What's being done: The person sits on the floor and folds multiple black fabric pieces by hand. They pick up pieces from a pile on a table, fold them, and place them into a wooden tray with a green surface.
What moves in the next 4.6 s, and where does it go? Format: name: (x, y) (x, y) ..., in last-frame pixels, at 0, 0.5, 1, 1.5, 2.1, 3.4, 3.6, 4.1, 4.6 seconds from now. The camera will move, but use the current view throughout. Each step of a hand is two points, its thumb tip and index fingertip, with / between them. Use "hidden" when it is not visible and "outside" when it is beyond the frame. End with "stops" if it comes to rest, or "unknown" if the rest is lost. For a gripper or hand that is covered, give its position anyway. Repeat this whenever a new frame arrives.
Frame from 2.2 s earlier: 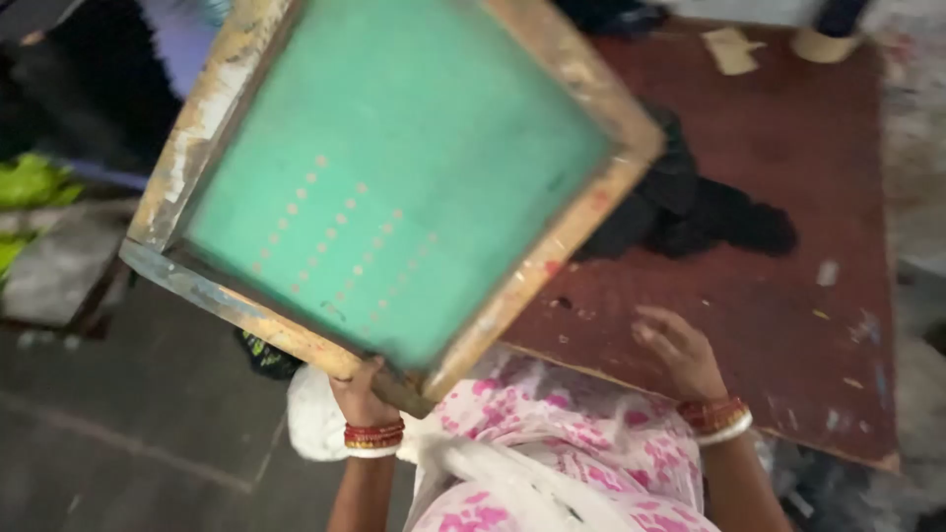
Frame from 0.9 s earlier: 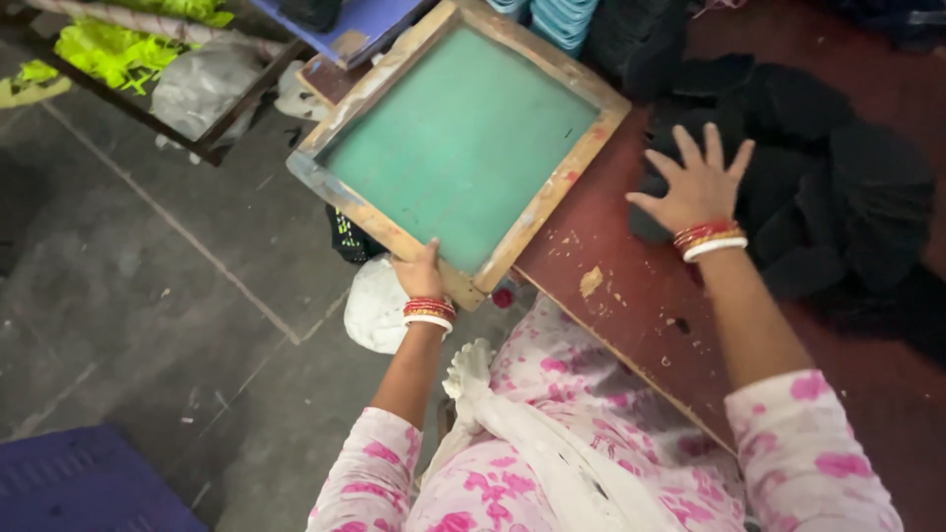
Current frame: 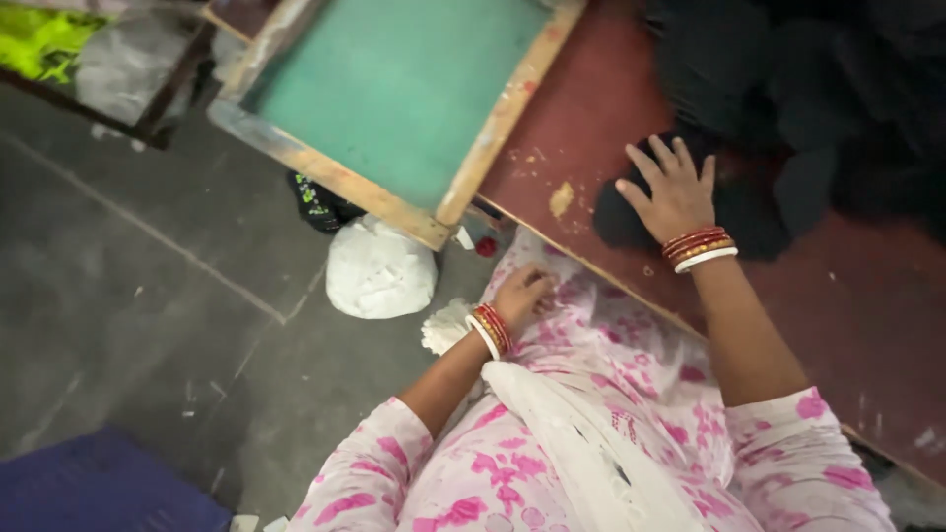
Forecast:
stack of black fabric pieces: hidden hidden (571, 261) (536, 269) (534, 268) (533, 271) (530, 270) (543, 274) (550, 273)
black fabric piece: hidden hidden (649, 225) (649, 225) (662, 252) hidden hidden hidden hidden
black fabric piece: hidden hidden hidden hidden hidden (647, 229) (636, 241) (642, 261) (651, 249)
left hand: (548, 282)/(552, 279) (539, 305)/(544, 303) (574, 315)/(560, 258) (488, 246)/(561, 243) (489, 241)/(563, 241) (542, 281)/(559, 258) (541, 280)/(559, 257) (553, 286)/(580, 265) (562, 301)/(580, 265)
right hand: (621, 185)/(635, 148) (642, 236)/(660, 201) (588, 297)/(599, 282) (659, 253)/(697, 206) (702, 237)/(717, 206) (652, 228)/(672, 196) (665, 240)/(673, 240) (680, 262)/(685, 266) (680, 255)/(688, 257)

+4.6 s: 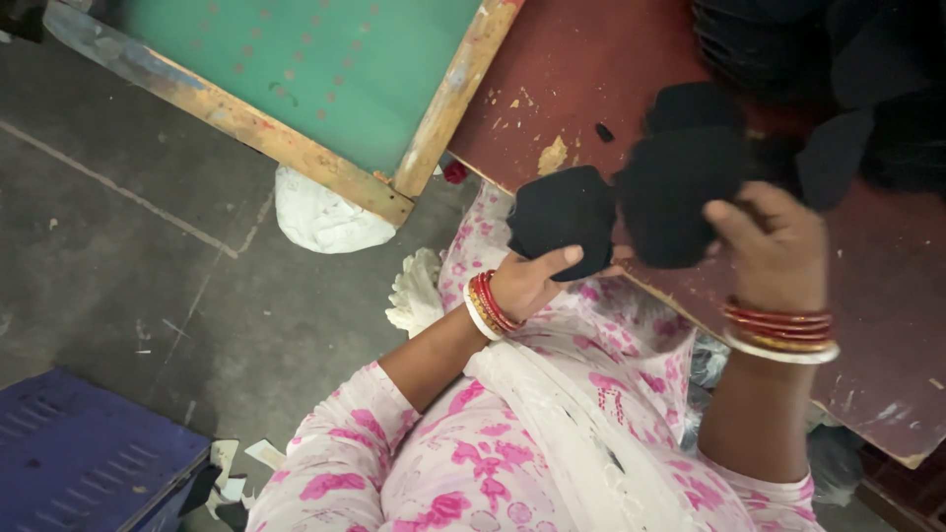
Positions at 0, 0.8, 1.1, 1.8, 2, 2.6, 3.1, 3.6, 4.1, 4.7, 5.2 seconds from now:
stack of black fabric pieces: (562, 222) (545, 226) (548, 224) (552, 234) (547, 222) (538, 226) (557, 237) (577, 263) (551, 241) (562, 241) (565, 245)
black fabric piece: (695, 109) (664, 144) (661, 182) (590, 224) hidden hidden hidden hidden hidden hidden hidden
black fabric piece: hidden hidden hidden (671, 143) (671, 143) (685, 156) (659, 217) (651, 269) hidden hidden hidden
black fabric piece: hidden (825, 158) (825, 158) (825, 158) (825, 158) (825, 158) (825, 158) (825, 158) (776, 166) (730, 184) (706, 212)
left hand: (574, 254)/(594, 213) (552, 241)/(567, 211) (558, 240)/(576, 212) (566, 254)/(581, 218) (553, 250)/(560, 219) (542, 252)/(546, 216) (553, 251)/(571, 219) (568, 266)/(601, 250) (550, 256)/(563, 229) (560, 252)/(573, 221) (560, 256)/(575, 232)
right hand: (711, 207)/(718, 209) (668, 171)/(709, 140) (690, 210)/(696, 206) (626, 241)/(636, 235) (671, 184)/(679, 161) (726, 165)/(731, 169) (730, 231)/(730, 209) (727, 251)/(691, 236) (760, 195)/(810, 160) (709, 230)/(734, 212) (706, 255)/(716, 234)

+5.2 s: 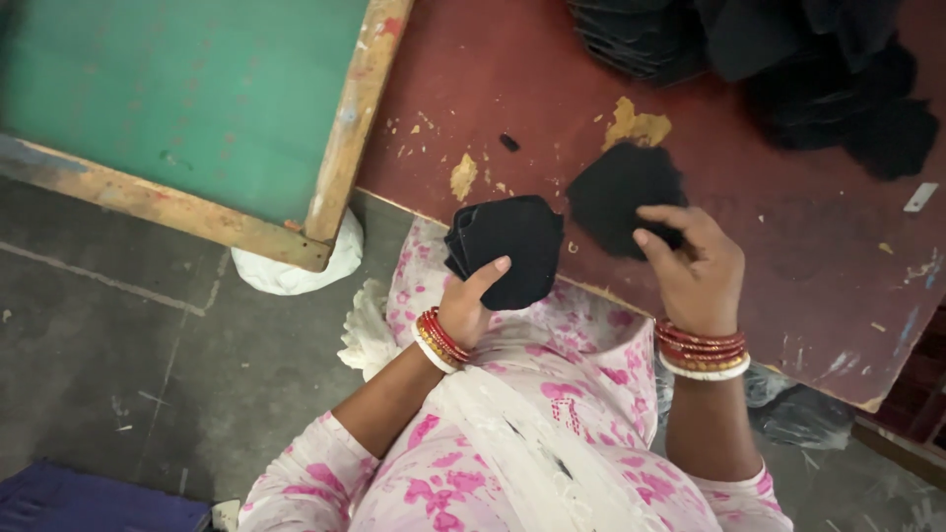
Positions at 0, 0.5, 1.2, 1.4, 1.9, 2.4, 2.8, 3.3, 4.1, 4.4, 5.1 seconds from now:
stack of black fabric pieces: (506, 250) (505, 255) (511, 256) (512, 259) (524, 240) (501, 236) (503, 240) (524, 250) (498, 236) (503, 236) (506, 244)
black fabric piece: (624, 198) (603, 228) (579, 246) (550, 258) hidden hidden hidden hidden hidden hidden hidden
black fabric piece: hidden hidden (634, 192) (634, 192) (634, 192) (631, 188) (678, 176) (611, 233) hidden hidden hidden
black fabric piece: hidden hidden hidden hidden hidden hidden (639, 192) (639, 192) (645, 198) (653, 173) (598, 242)
left hand: (502, 262)/(515, 235) (504, 266)/(518, 240) (510, 270)/(525, 249) (504, 280)/(525, 242) (529, 287)/(535, 252) (501, 260)/(506, 231) (500, 264)/(506, 266) (526, 283)/(530, 287) (500, 262)/(500, 223) (505, 265)/(507, 235) (517, 279)/(520, 264)
right hand: (640, 237)/(644, 215) (629, 252)/(655, 201) (627, 283)/(621, 263) (575, 309)/(556, 295) (533, 300)/(524, 277) (612, 218)/(638, 187) (703, 209)/(708, 201) (663, 249)/(661, 245) (645, 241)/(646, 183) (676, 196)/(676, 180) (665, 245)/(665, 235)

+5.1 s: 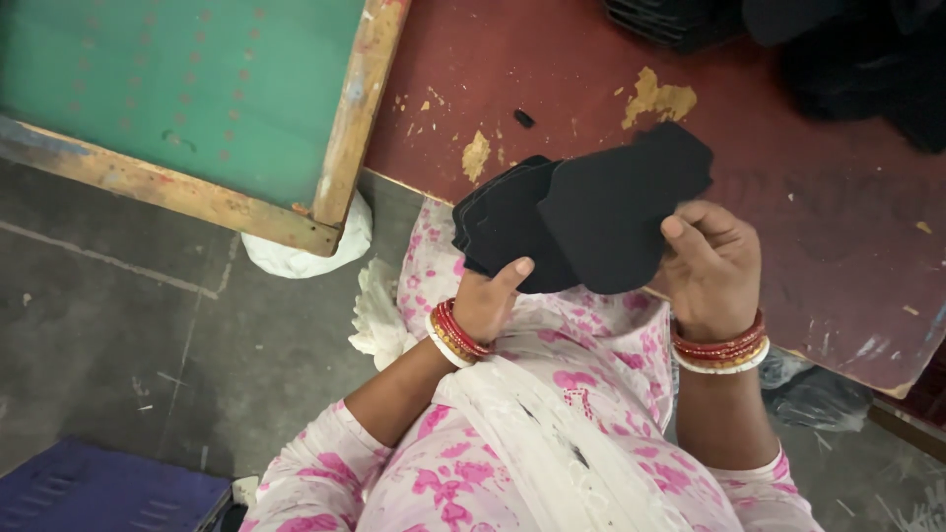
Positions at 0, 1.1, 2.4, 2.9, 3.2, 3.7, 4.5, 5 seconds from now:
stack of black fabric pieces: (511, 225) (515, 223) (486, 220) (473, 219) (480, 219) (474, 231) (505, 234) (471, 233)
black fabric piece: (609, 219) (547, 211) hidden hidden hidden hidden hidden hidden
black fabric piece: hidden hidden hidden hidden (608, 134) (625, 161) (553, 238) hidden
black fabric piece: hidden hidden hidden hidden hidden hidden (591, 133) (608, 145)
left hand: (523, 261)/(526, 245) (523, 264)/(527, 225) (516, 253)/(492, 210) (493, 249)/(465, 206) (499, 255)/(480, 211) (490, 265)/(475, 229) (527, 281)/(521, 244) (487, 266)/(472, 233)
right hand: (676, 224)/(676, 213) (597, 239)/(610, 222) (522, 206)/(526, 199) (594, 37)/outside (599, 192)/(605, 132) (644, 183)/(676, 144) (604, 259)/(614, 254) (626, 204)/(630, 156)

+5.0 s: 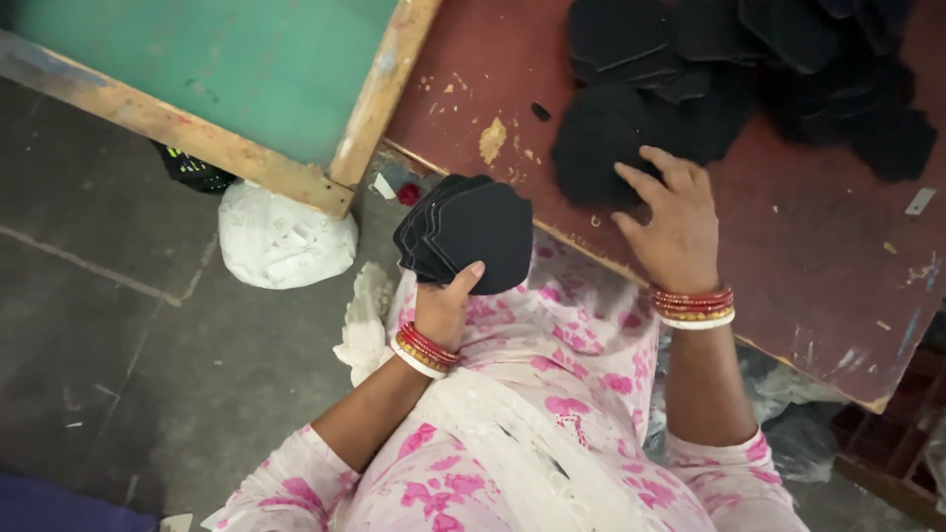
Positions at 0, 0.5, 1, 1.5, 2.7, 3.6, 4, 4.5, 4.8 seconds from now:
stack of black fabric pieces: (466, 233) (473, 228) (463, 232) (483, 231) (477, 224) (487, 221) (499, 219) (461, 223) (498, 228)
black fabric piece: (606, 154) (497, 225) hidden hidden hidden hidden hidden hidden hidden
black fabric piece: hidden (600, 130) (604, 139) (634, 153) hidden hidden hidden hidden hidden
black fabric piece: hidden hidden hidden hidden (637, 165) (604, 168) (529, 220) hidden hidden
left hand: (479, 266)/(467, 234) (492, 277)/(482, 241) (475, 266)/(463, 228) (490, 265)/(477, 228) (495, 265)/(485, 239) (495, 259)/(491, 229) (515, 274)/(507, 234) (464, 263)/(463, 230) (497, 272)/(495, 234)
right hand: (620, 211)/(626, 165) (542, 274)/(513, 241) (615, 139)/(599, 89) (671, 169)/(687, 143) (589, 229)/(610, 188) (638, 238)/(620, 190) (558, 285)/(528, 258) (648, 250)/(626, 201) (650, 231)/(645, 202)

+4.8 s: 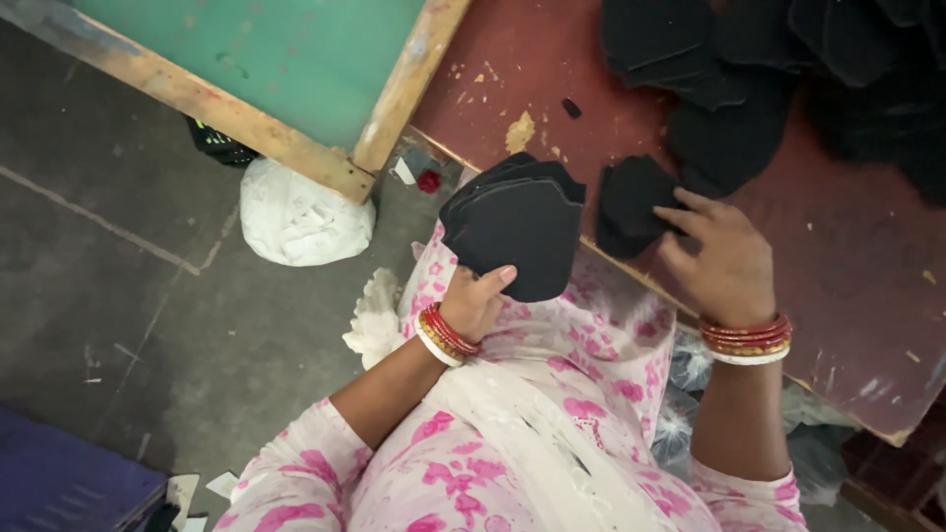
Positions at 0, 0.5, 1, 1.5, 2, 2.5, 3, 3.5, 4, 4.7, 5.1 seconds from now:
stack of black fabric pieces: (513, 226) (508, 224) (510, 223) (518, 218) (521, 218) (480, 211) (497, 216) (507, 210) (530, 202) (614, 236) (606, 186)
black fabric piece: (639, 202) (613, 216) (596, 226) (580, 202) (553, 219) hidden hidden hidden hidden hidden hidden
black fabric piece: hidden hidden (647, 178) (647, 178) (647, 178) (625, 185) (681, 160) (691, 180) (572, 199) hidden hidden
left hand: (509, 270)/(509, 232) (519, 272)/(511, 279) (526, 274)/(501, 305) (540, 272)/(531, 269) (531, 271)/(526, 261) (494, 246)/(486, 222) (506, 256)/(494, 250) (512, 258)/(496, 276) (539, 253)/(529, 227) (581, 293)/(568, 190) (585, 228)/(609, 107)
right hand: (667, 237)/(663, 208) (656, 252)/(670, 215) (637, 261)/(652, 224) (561, 283)/(560, 261) (590, 259)/(606, 229) (653, 193)/(669, 176) (704, 208)/(700, 206) (747, 227)/(747, 236) (585, 268)/(594, 257) (626, 266)/(675, 174) (592, 242)/(660, 134)

